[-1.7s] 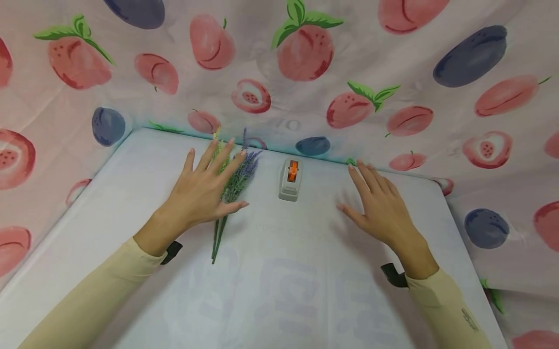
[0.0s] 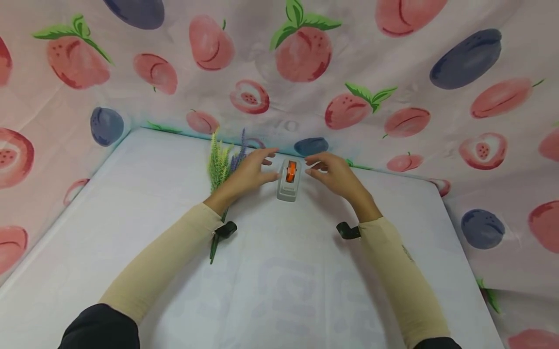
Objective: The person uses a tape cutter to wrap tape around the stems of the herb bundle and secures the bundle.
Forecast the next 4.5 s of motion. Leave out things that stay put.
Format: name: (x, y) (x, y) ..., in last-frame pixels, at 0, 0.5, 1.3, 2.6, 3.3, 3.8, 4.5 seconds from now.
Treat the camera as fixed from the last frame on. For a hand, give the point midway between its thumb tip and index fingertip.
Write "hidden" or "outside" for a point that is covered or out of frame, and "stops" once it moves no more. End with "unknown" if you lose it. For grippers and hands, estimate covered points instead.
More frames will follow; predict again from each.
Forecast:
left hand: (282, 162) (290, 165) (295, 169) stops
right hand: (307, 167) (298, 165) (290, 167) (297, 177) (300, 162) (301, 160) (298, 174)

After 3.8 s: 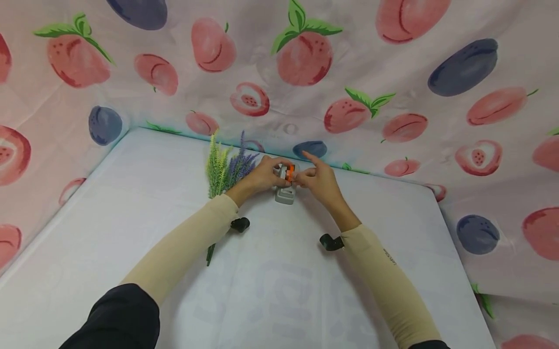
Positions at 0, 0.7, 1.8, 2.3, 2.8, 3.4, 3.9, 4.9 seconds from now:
strip of clear tape: hidden hidden hidden (289, 183) (289, 187) (288, 190) (288, 194) (287, 200)
right hand: (300, 162) (296, 177) (294, 189) (291, 190) (289, 194) (289, 200) (289, 203) (291, 207)

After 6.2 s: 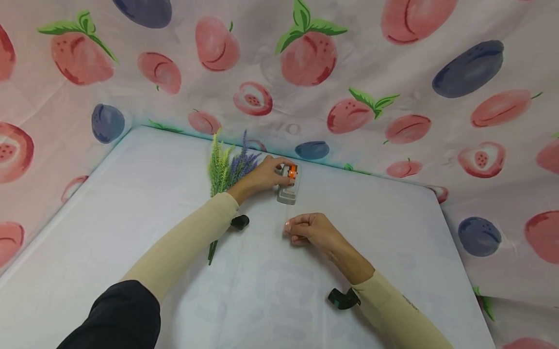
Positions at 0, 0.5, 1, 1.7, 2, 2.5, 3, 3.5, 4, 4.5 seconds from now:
left hand: (296, 173) (296, 173) (296, 172) (272, 174) (254, 183) (230, 194) (224, 209) (229, 214) (224, 209) (222, 206)

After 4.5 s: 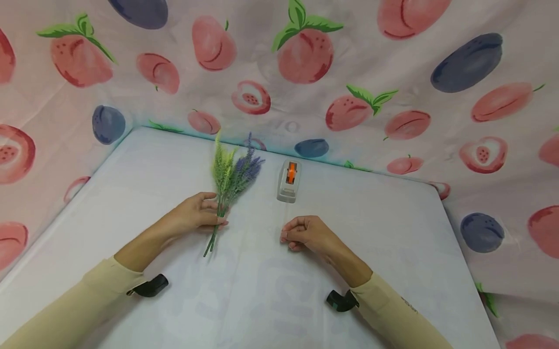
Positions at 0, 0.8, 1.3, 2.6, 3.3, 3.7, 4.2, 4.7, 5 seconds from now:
green and purple herb bundle: (228, 190) (236, 194) (248, 190) (300, 180) (327, 207) (327, 216) stops
left hand: (221, 205) (231, 225) (239, 229) (263, 212) (276, 218) (279, 222) (279, 226) (280, 221) (280, 219)

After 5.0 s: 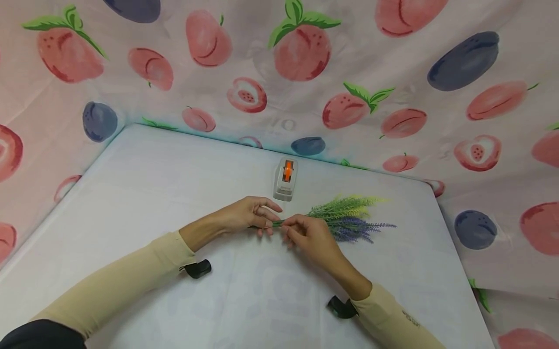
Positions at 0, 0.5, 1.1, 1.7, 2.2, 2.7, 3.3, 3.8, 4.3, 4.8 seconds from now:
right hand: (285, 228) (284, 223) (286, 225) (293, 225) (293, 226) (296, 222) (300, 223) (301, 219) stops

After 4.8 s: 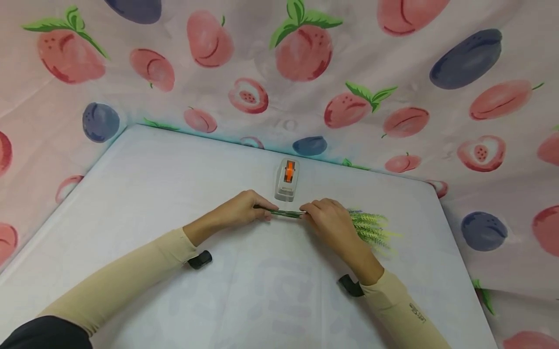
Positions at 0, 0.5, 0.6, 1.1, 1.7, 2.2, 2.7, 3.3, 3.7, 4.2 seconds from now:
green and purple herb bundle: (328, 221) (328, 221) (328, 220) (330, 217) (329, 211) stops
left hand: (276, 213) (277, 210) (276, 211) (274, 207) (274, 206) (272, 206) (272, 206) (272, 201) stops
right hand: (303, 215) (306, 216) (306, 215) (304, 213) (306, 208) (304, 209) (308, 210) (307, 205) (305, 201) (304, 206)

